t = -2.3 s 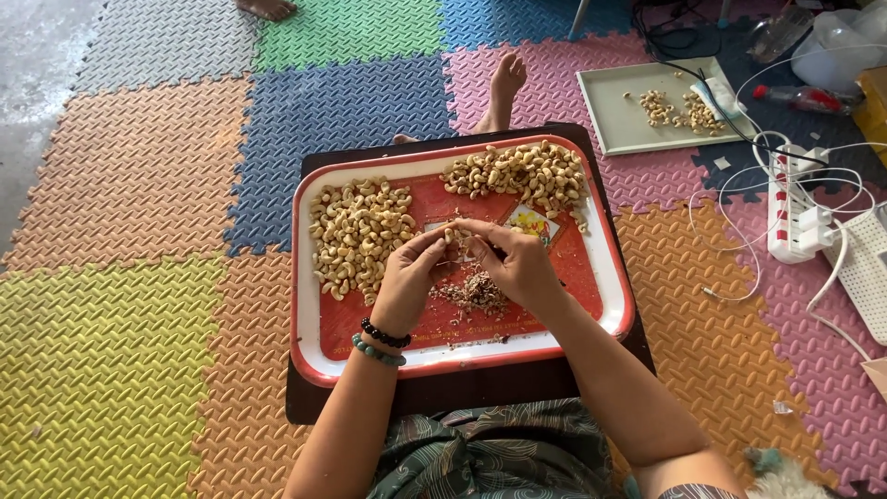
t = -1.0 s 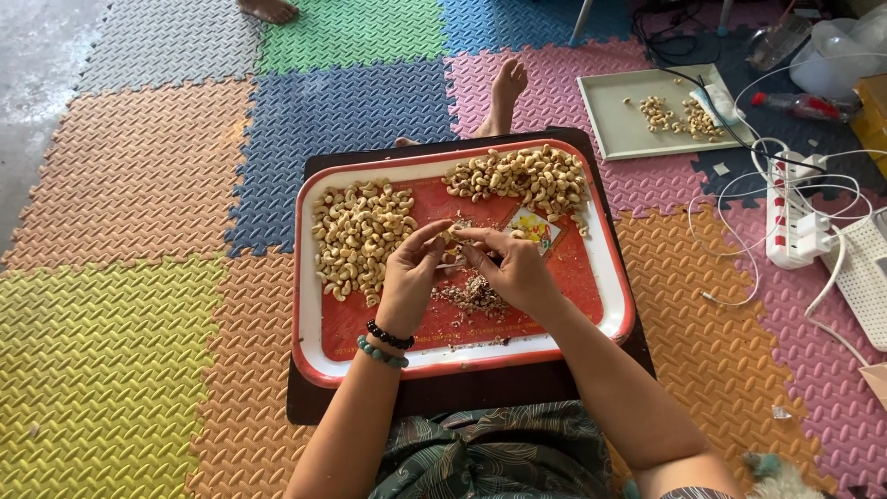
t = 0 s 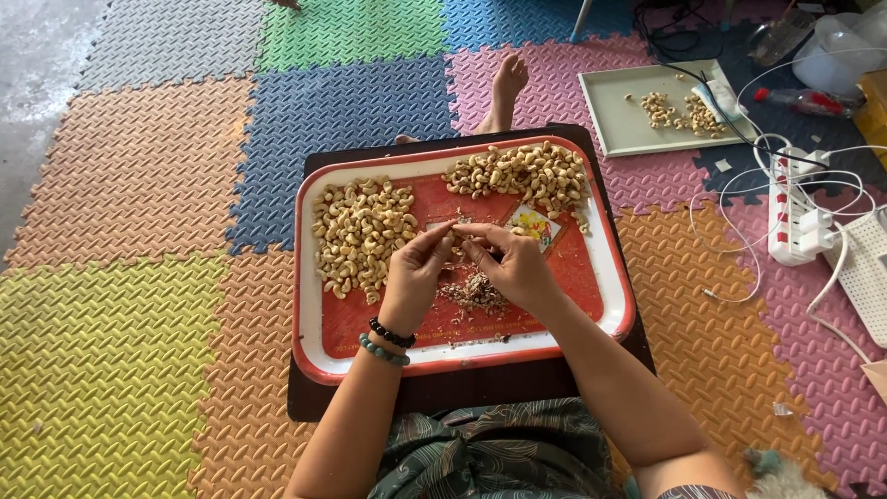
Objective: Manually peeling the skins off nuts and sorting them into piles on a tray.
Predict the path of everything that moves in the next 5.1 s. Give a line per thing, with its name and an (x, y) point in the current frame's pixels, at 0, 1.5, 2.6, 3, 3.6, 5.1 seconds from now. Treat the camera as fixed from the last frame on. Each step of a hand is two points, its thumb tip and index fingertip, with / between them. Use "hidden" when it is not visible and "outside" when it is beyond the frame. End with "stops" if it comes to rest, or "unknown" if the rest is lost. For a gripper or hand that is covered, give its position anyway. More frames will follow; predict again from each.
small dark peeling knife: (499, 255) (500, 257) (503, 248) (503, 252) (498, 254) (546, 222)
cashew nut: (455, 230) (452, 232) (460, 236) (452, 230) (453, 230) (389, 216)
left hand: (446, 240)/(451, 223) (454, 242)/(453, 230) (455, 246)/(454, 238) (449, 236)/(455, 231) (450, 237)/(452, 222) (402, 234)/(401, 211)
right hand: (466, 244)/(454, 228) (461, 242)/(452, 229) (471, 236)/(462, 228) (467, 241)/(457, 225) (462, 242)/(454, 222) (521, 203)/(516, 188)

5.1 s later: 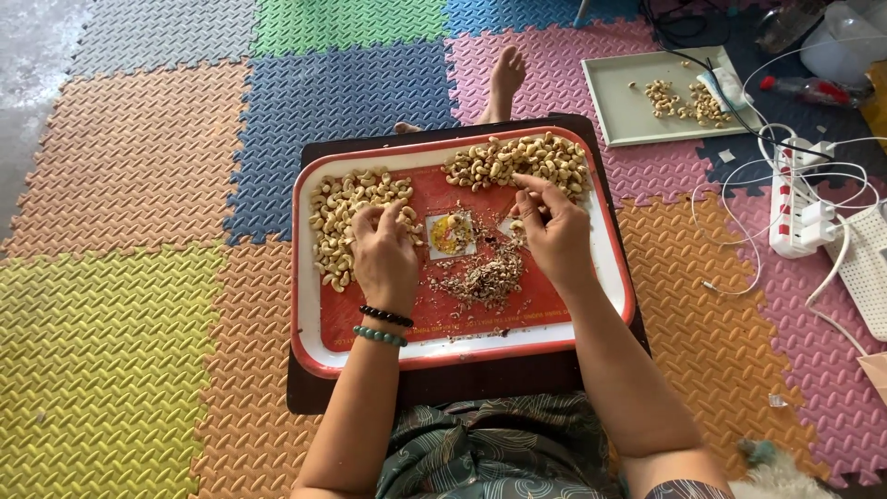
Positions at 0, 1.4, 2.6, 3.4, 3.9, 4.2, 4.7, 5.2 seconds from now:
small dark peeling knife: (546, 213) (502, 243) (505, 248) (500, 246) stops
cashew nut: (523, 195) (455, 221) (455, 223) (449, 219) (448, 220) (448, 220) stops
left hand: (399, 226)/(398, 202) (446, 222)/(450, 212) (445, 223)/(449, 216) (439, 218)/(443, 208) (440, 219)/(447, 210) (448, 232)/(449, 206) stops
right hand: (520, 194)/(516, 179) (463, 232)/(457, 219) (467, 237)/(458, 227) (458, 232)/(452, 220) (462, 228)/(453, 222) (463, 225)/(455, 214) (462, 232)/(454, 207) (465, 235)/(458, 210)

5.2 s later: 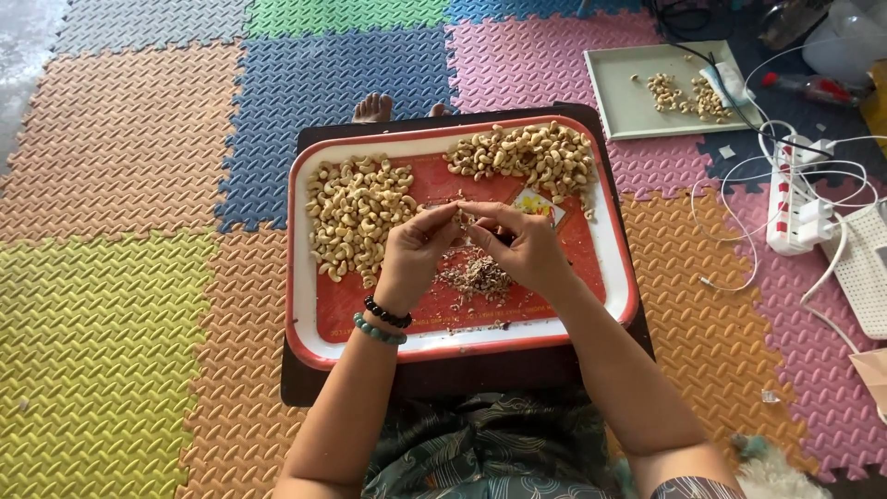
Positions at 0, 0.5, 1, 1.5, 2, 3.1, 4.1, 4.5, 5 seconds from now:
small dark peeling knife: (506, 234) (504, 235) (510, 236) (506, 236) (505, 238) (505, 233) (517, 240) (513, 236) (591, 206)
cashew nut: (459, 212) (459, 211) (457, 213) (454, 214) (452, 212) (455, 212) (459, 224) (463, 223) (405, 213)
left hand: (454, 227)/(454, 203) (453, 226)/(453, 206) (455, 226)/(455, 206) (454, 226)/(448, 202) (455, 225)/(447, 204) (457, 224)/(449, 205) (461, 228)/(451, 220) (463, 236)/(454, 226) (412, 221)/(405, 197)
right hand: (469, 228)/(462, 202) (469, 227)/(460, 204) (474, 220)/(464, 208) (465, 230)/(460, 213) (468, 221)/(460, 212) (472, 226)/(466, 211) (467, 225)/(462, 212) (475, 222)/(468, 208) (550, 190)/(556, 159)

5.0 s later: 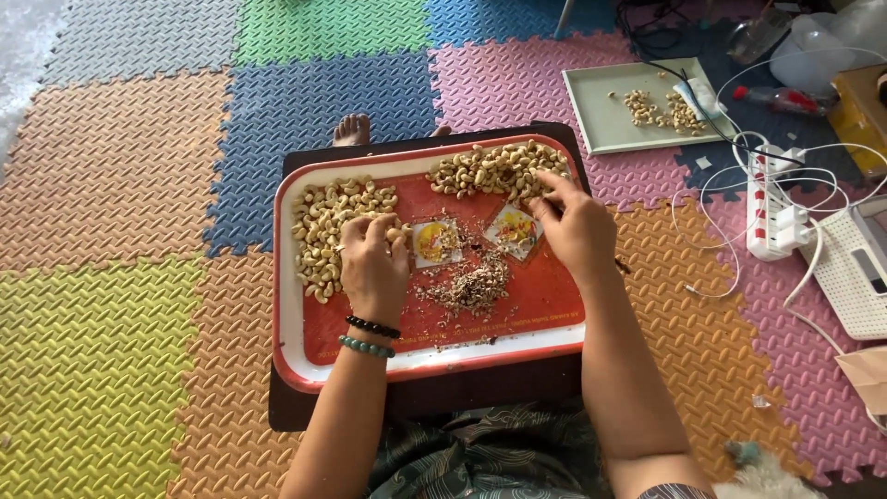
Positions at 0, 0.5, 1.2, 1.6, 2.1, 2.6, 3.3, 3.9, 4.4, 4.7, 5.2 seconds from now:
small dark peeling knife: (571, 219) (575, 219) (501, 226) (500, 241) (488, 257) (488, 257) (490, 250) (490, 247) (487, 254) (487, 253) (493, 250)
cashew nut: hidden (533, 213) (466, 230) (449, 234) (441, 238) stops
left hand: (399, 240)/(391, 217) (472, 280)/(501, 266) (462, 251)/(458, 215) (442, 244)/(447, 227) (436, 243)/(439, 229) (436, 242)/(442, 232) (438, 240)/(444, 228) (440, 243)/(442, 227) (442, 247)/(440, 234) stops
right hand: (531, 205)/(535, 175) (540, 211)/(542, 174) (474, 231)/(480, 192) (473, 225)/(458, 204) (452, 245)/(443, 228) (453, 245)/(443, 234) (453, 238)/(445, 228) (454, 238)/(448, 227) (452, 246)/(444, 234) (453, 251)/(442, 233) (456, 244)/(448, 231)

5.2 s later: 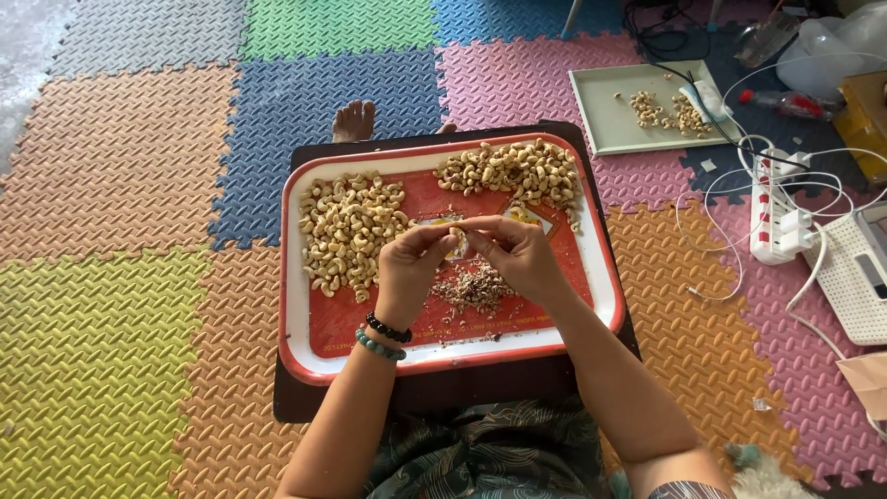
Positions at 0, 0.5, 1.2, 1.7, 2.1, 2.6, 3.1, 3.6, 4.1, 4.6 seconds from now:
small dark peeling knife: (504, 244) (500, 246) (506, 245) (625, 233) (545, 217) (513, 230) (496, 254) (496, 252) (499, 247) (499, 245)
cashew nut: hidden hidden hidden (575, 209) (510, 225) (462, 227) (447, 225) (448, 228) (449, 226) (455, 227)
left hand: (454, 240)/(451, 229) (451, 237)/(447, 227) (453, 234)/(448, 225) (430, 223)/(420, 204) (455, 239)/(455, 224) (452, 240)/(458, 220) (439, 235)/(445, 215) (441, 235)/(448, 219) (440, 231)/(447, 217) (446, 236)/(446, 218)
right hand: (468, 237)/(460, 224) (468, 240)/(457, 228) (470, 235)/(459, 222) (584, 200)/(592, 169) (513, 228)/(522, 176) (485, 220)/(489, 181) (461, 244)/(454, 222) (459, 238)/(451, 220) (466, 234)/(459, 217) (465, 233)/(458, 217)

